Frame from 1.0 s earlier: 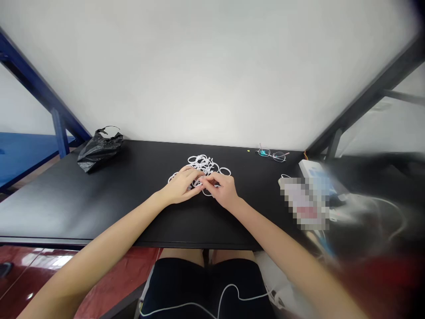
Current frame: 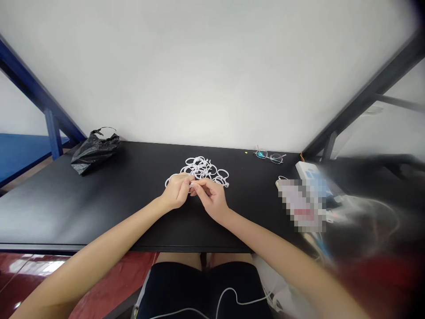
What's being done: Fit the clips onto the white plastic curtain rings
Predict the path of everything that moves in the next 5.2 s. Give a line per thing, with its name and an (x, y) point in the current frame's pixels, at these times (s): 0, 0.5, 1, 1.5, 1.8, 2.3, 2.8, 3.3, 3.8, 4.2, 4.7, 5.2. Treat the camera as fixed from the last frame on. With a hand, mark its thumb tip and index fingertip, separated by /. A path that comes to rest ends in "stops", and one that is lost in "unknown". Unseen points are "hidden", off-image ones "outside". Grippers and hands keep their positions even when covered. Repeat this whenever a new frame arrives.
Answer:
white plastic curtain ring: (191, 185) (162, 163) (151, 167) (151, 171) stops
white plastic curtain ring: hidden hidden hidden hidden hidden hidden hidden hidden hidden hidden (179, 174) (189, 178)
left hand: (190, 178)/(188, 194) (164, 159)/(167, 168) (160, 162)/(156, 165) (178, 176)/(180, 174) (178, 176)/(180, 174) (182, 181)/(182, 175) (171, 201)/(187, 170) (181, 185)/(185, 170) (184, 177)/(186, 170) (183, 174)/(182, 171) (185, 171)/(183, 171) (194, 183)/(196, 172)
right hand: (194, 186)/(190, 189) (202, 177)/(200, 181) (200, 180)/(200, 182) (192, 192)/(195, 185) (191, 193)/(192, 181) (191, 192)/(192, 181) (194, 184)/(194, 177) (200, 179)/(197, 180) (203, 180)/(199, 183) (203, 180)/(199, 179) (202, 180)/(198, 181) (196, 182)/(193, 185)

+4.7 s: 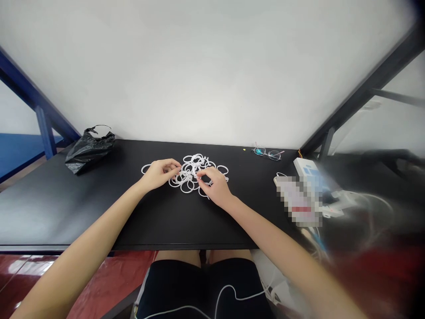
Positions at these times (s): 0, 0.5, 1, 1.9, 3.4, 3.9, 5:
white plastic curtain ring: (177, 172) (186, 175) (187, 177) (193, 173) (191, 172) (192, 171) (162, 156)
left hand: (183, 169)/(181, 169) (192, 181)/(193, 170) (190, 180)/(194, 179) (188, 175)/(190, 174) (193, 180)/(193, 165) (193, 179)/(193, 165) (169, 160)/(162, 154)

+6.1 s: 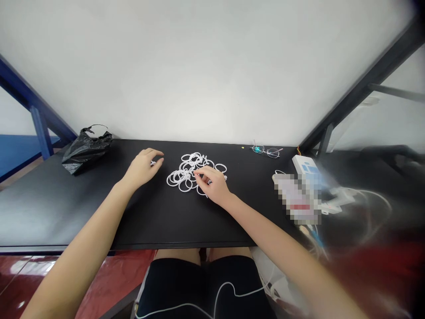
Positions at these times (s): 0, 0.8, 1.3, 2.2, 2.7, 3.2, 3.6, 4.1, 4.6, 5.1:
white plastic curtain ring: hidden hidden (177, 173) (184, 173) stops
left hand: (162, 160)/(163, 157) (180, 175)/(179, 176) (181, 171)/(179, 174) (184, 171)/(189, 170) (183, 170)/(189, 169) (183, 170)/(188, 164) (190, 179)/(190, 167) stops

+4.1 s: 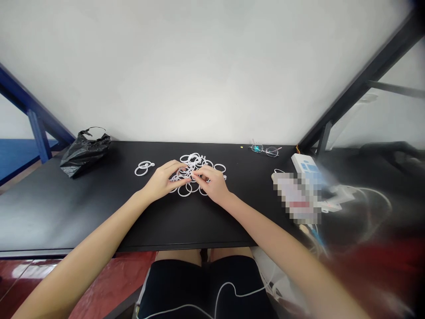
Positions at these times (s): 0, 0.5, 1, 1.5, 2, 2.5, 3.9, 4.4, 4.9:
white plastic curtain ring: (184, 174) (184, 174) (184, 174) (168, 162) (151, 164) hidden (154, 168) stops
left hand: (189, 180)/(188, 169) (189, 180)/(188, 170) (189, 180)/(188, 170) (174, 164)/(170, 158) (157, 165)/(155, 163) (163, 164)/(164, 161) (182, 177)/(174, 182) (181, 181)/(182, 180) (180, 183)/(185, 180)
right hand: (193, 175)/(192, 177) (193, 175)/(192, 178) (193, 175)/(192, 177) (193, 177)/(192, 176) (193, 177)/(192, 177) (194, 177)/(192, 178) (172, 212)/(172, 203) (182, 195)/(177, 196) (187, 190)/(181, 192)

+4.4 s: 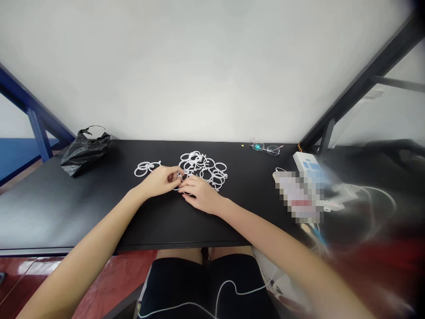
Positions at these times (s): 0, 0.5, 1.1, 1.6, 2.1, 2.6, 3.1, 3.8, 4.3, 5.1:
white plastic curtain ring: (177, 178) (180, 179) (182, 179) (184, 176) (185, 176) (184, 176) (183, 174) (184, 171) (185, 171) (184, 175)
left hand: (181, 180)/(182, 179) (180, 182)/(185, 178) (182, 182)/(183, 183) (184, 177)/(185, 177) (185, 177)/(182, 175) (186, 178)/(178, 180) (184, 174)/(179, 182) (187, 171)/(187, 181) (186, 170)/(188, 175) (183, 169)/(170, 181)
right hand: (183, 194)/(178, 195) (187, 189)/(181, 191) (190, 185)/(183, 187) (192, 179)/(188, 184) (194, 177)/(192, 183) (193, 176)/(188, 178) (192, 176)/(189, 177) (193, 176)/(189, 175) (192, 177)/(190, 178) (190, 178)/(188, 179)

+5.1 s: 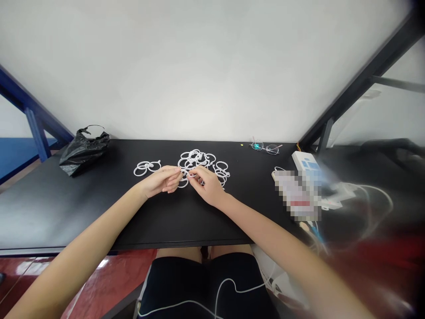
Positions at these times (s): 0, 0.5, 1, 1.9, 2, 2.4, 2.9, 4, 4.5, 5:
white plastic curtain ring: (183, 175) (184, 175) (179, 175) (181, 178) (181, 177) (180, 178) (180, 178) (144, 160) (145, 163) (145, 165)
left hand: (183, 168)/(169, 180) (180, 165)/(167, 177) (182, 165)/(178, 176) (187, 174)/(190, 172) (187, 173)/(188, 176) (184, 174)/(184, 181) (185, 174)/(183, 182) (152, 158)/(149, 163) (156, 162)/(152, 161) (177, 168)/(177, 162)
right hand: (190, 178)/(188, 178) (188, 179)/(188, 177) (188, 180)/(187, 181) (190, 177)/(191, 183) (189, 177)/(191, 184) (188, 180)/(196, 187) (188, 180)/(197, 187) stops

